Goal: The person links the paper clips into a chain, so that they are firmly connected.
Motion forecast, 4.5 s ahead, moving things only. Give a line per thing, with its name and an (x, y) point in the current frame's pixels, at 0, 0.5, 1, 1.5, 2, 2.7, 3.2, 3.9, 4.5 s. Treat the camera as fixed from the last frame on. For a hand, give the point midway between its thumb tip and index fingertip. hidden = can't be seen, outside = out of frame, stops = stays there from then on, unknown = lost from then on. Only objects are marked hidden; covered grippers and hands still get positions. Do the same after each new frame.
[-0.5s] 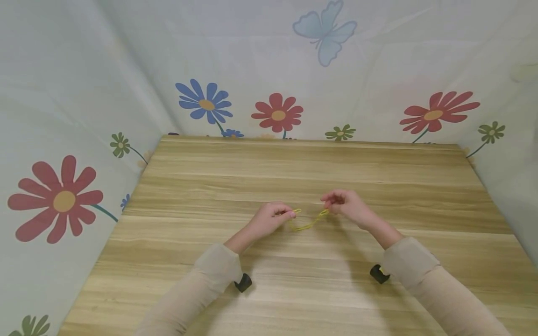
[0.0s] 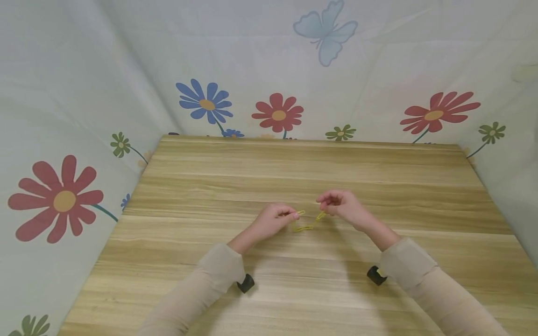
right hand: (314, 204) (307, 205) (303, 206) (301, 208) (302, 209) (300, 213) (305, 210) (302, 212) (301, 215)

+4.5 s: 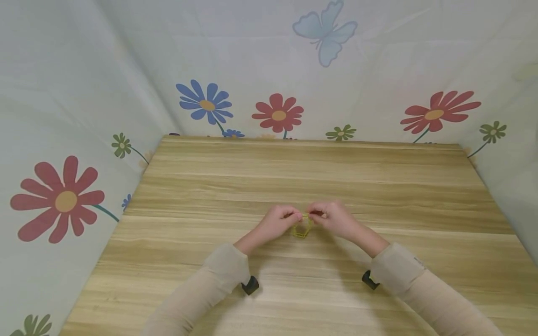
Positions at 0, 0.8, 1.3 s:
yellow paper clip chain: (302, 227) (306, 226) (308, 216)

